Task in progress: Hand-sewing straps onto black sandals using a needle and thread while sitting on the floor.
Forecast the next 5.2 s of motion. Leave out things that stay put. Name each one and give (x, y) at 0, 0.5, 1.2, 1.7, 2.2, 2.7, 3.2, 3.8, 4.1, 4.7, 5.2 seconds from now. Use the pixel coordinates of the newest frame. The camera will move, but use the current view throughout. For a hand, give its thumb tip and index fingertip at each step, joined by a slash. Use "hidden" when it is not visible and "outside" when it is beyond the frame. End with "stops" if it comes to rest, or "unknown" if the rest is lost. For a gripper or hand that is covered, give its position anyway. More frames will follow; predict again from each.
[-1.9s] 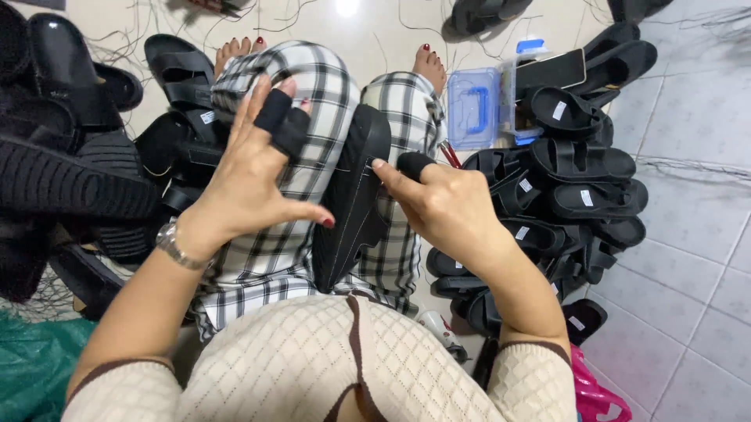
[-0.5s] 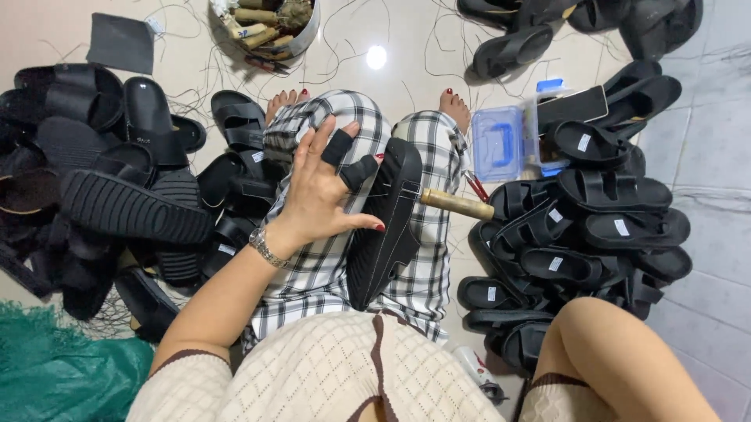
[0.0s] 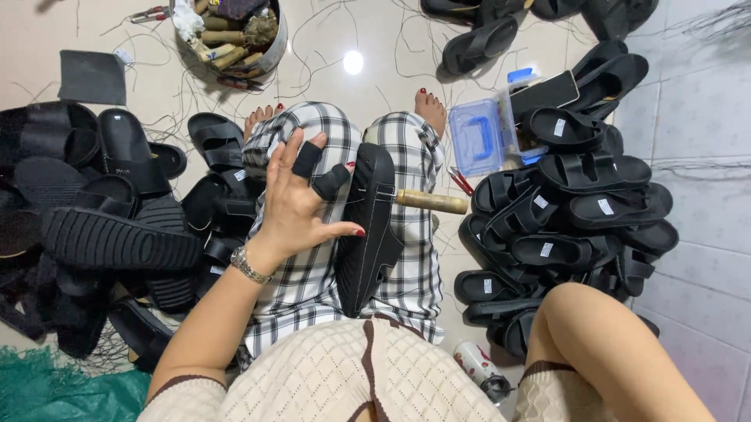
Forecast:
wooden-handled sewing awl: (427, 200) (427, 200) (409, 201) (404, 202) (420, 222) (458, 240) (446, 229) (533, 210) (442, 222) (436, 177) (424, 212)
sewing thread: (375, 196) (371, 205) (371, 207) (360, 199) (369, 217) (381, 208) (386, 205) (380, 199) (382, 206) (387, 200) (355, 210)
left hand: (366, 232)/(354, 166) (329, 239)/(336, 241) (357, 227)/(358, 211) (351, 210)/(353, 200) (384, 235)/(364, 186) (376, 227)/(348, 226) (366, 234)/(356, 186) (205, 179)/(191, 172) (349, 265)/(361, 257) (364, 239)/(330, 261) (295, 196)/(263, 122)

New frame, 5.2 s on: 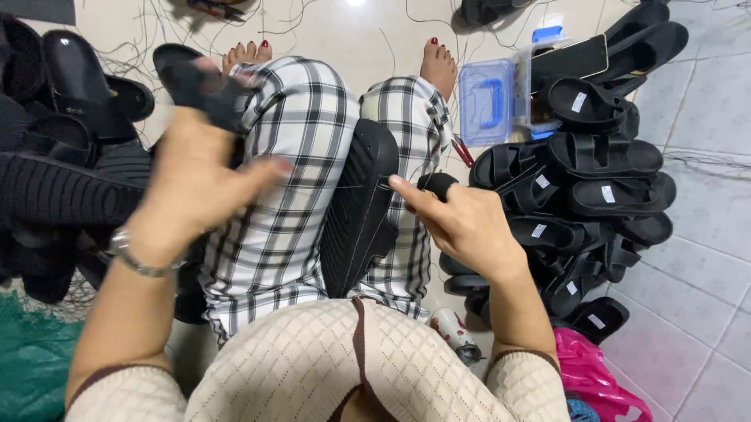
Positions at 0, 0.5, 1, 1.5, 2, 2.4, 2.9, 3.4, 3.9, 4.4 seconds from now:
wooden-handled sewing awl: (428, 195) (426, 198) (414, 188) (418, 191) (417, 203) (441, 204) (424, 200) (405, 196) (408, 191) (402, 183)
sewing thread: (352, 188) (355, 190) (370, 183) (368, 195) (365, 207) (386, 184) (359, 188) (369, 191) (354, 182) (346, 185)
left hand: (286, 168)/(249, 77) (358, 217)/(368, 141) (359, 208)/(363, 135) (336, 222)/(345, 213) (388, 205)/(354, 134) (302, 211)/(290, 219) (359, 219)/(370, 128) (349, 223)/(368, 138) (331, 180)/(310, 180) (333, 215)/(333, 202)
right hand: (422, 205)/(397, 178) (426, 213)/(395, 174) (405, 187)/(384, 169) (403, 190)/(403, 179) (416, 204)/(392, 181) (424, 207)/(406, 176) (426, 211)/(392, 173) (405, 205)/(381, 178) (402, 188)/(399, 170) (397, 186)/(394, 171)

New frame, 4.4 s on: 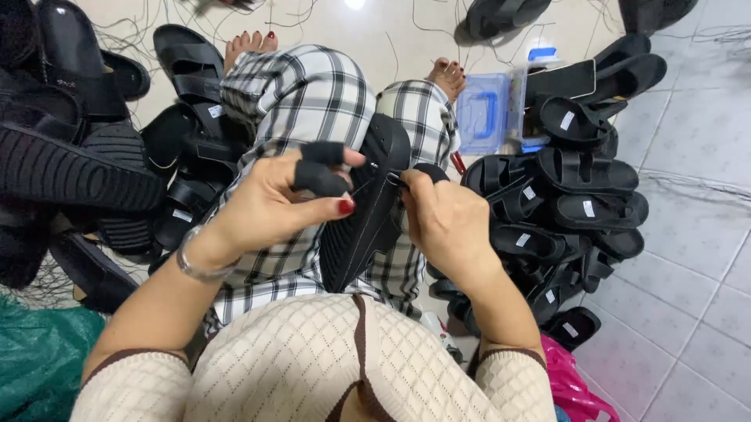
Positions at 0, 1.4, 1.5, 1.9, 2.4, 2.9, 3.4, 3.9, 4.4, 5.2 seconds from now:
wooden-handled sewing awl: (413, 185) (452, 227) (476, 210) (447, 200) (457, 204) (458, 187) (407, 202) (437, 197) (461, 150) (437, 186)
sewing thread: (363, 183) (400, 184) (408, 184) (405, 182) (402, 183) (402, 191) (380, 173) (399, 180) (396, 174) (368, 174)
left hand: (347, 212)/(348, 198) (386, 215)/(382, 149) (391, 212)/(387, 149) (388, 210)/(380, 150) (388, 211)/(381, 155) (383, 211)/(380, 159) (351, 186)/(351, 162) (364, 203)/(340, 179) (371, 210)/(330, 219) (270, 89)/(224, 44)
right hand: (407, 188)/(407, 173) (419, 211)/(421, 205) (437, 224)/(438, 220) (431, 200)/(429, 191) (411, 204)/(413, 201) (425, 202)/(422, 205) (412, 206)/(411, 196) (408, 201)/(423, 176) (440, 131)/(436, 145) (438, 192)/(412, 171)

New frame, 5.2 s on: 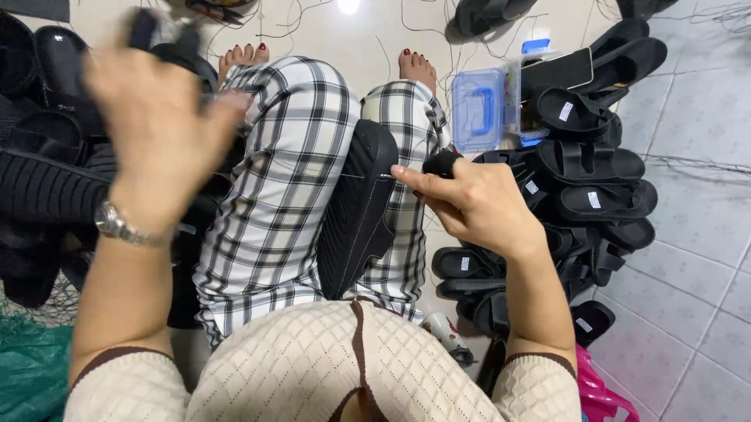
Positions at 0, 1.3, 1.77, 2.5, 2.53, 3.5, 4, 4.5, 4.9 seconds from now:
wooden-handled sewing awl: (425, 184) (410, 178) (409, 183) (405, 177) (404, 177) (409, 195) (443, 198) (439, 191) (437, 194)
sewing thread: (356, 176) (365, 184) (365, 177) (348, 182) (350, 180) (372, 180) (385, 179) (372, 173) (389, 177)
left hand: (250, 96)/(200, 54) (338, 214)/(357, 198) (361, 211)/(359, 189) (285, 206)/(294, 198) (295, 201)/(310, 187) (378, 208)/(350, 200) (368, 220)/(349, 155) (329, 179)/(331, 161) (357, 204)/(328, 197)
right hand: (427, 190)/(397, 171) (398, 185)/(406, 182) (405, 182)/(392, 174) (403, 183)/(392, 168) (403, 183)/(392, 169) (411, 195)/(387, 175) (405, 195)/(407, 189) (424, 165)/(413, 159) (401, 195)/(416, 138)

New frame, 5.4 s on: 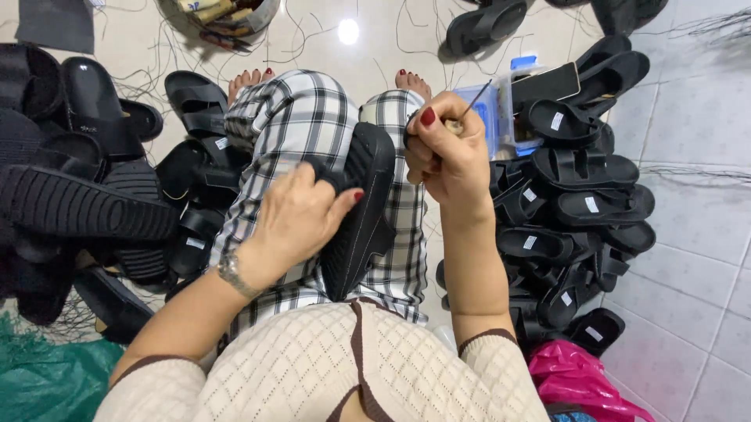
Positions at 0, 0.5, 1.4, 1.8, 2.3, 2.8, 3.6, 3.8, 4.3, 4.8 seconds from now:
wooden-handled sewing awl: (454, 124) (482, 120) (400, 186) (394, 175) (395, 184) (405, 194) (454, 182) (406, 172) (442, 179) (426, 192)
sewing thread: (378, 172) (379, 173) (368, 182) (356, 173) (357, 177) (363, 179) (377, 175) (357, 177) (378, 170) (378, 173)
left hand: (359, 197)/(319, 203) (251, 234)/(243, 250) (350, 209)/(365, 129) (320, 217)/(330, 209) (357, 206)/(351, 189) (375, 206)/(337, 206) (357, 208)/(345, 168) (345, 195)/(335, 165) (261, 161)/(249, 126) (360, 212)/(338, 162)
right hand: (428, 112)/(420, 129) (457, 127)/(467, 91) (403, 193)/(381, 169) (390, 186)/(391, 168) (393, 184)/(384, 170) (411, 197)/(383, 176) (443, 179)/(431, 164) (415, 160)/(400, 130) (409, 176)/(420, 143) (404, 179)/(408, 181)

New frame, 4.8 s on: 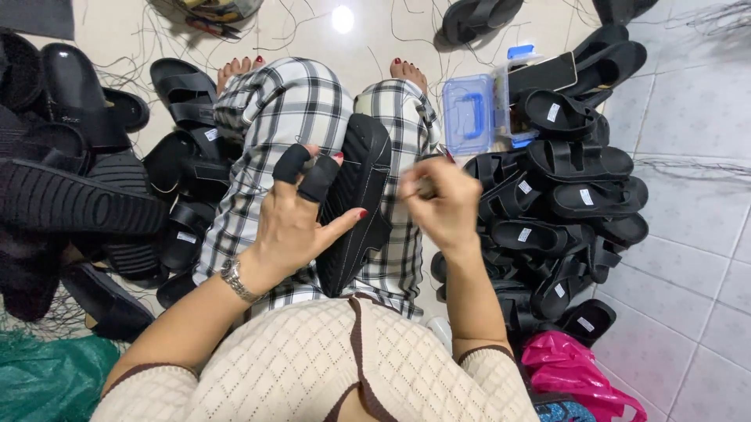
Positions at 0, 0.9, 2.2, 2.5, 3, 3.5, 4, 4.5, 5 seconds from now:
black sandal: (354, 205) (354, 207) (355, 204) (366, 172) (366, 172) (366, 172) (366, 172) (350, 185) (347, 181)
wooden-handled sewing awl: (426, 188) (438, 155) (406, 203) (451, 175) (395, 203) (407, 222) (442, 192) hidden hidden
red thread snips: (447, 155) (447, 155) (447, 155) (447, 155) (447, 155) (430, 162) (482, 145) (388, 165) (371, 159)
sewing thread: (378, 168) (366, 165) (367, 178) hidden hidden hidden hidden (383, 197) (382, 195)
left hand: (360, 207)/(337, 157) (272, 171)/(239, 149) (341, 226)/(308, 251) (199, 215)/(194, 233) (269, 157)/(247, 109) (293, 152)/(264, 104) (431, 231)/(393, 234) (445, 272)/(416, 271) (449, 266)/(425, 263)
right hand: (404, 175)/(408, 176) (421, 130)/(411, 128) (379, 185)/(375, 194) (448, 164)/(448, 146) (403, 208)/(403, 207) (417, 187)/(421, 188) (448, 182)/(445, 150) (387, 183)/(383, 166) (389, 174)/(379, 161)

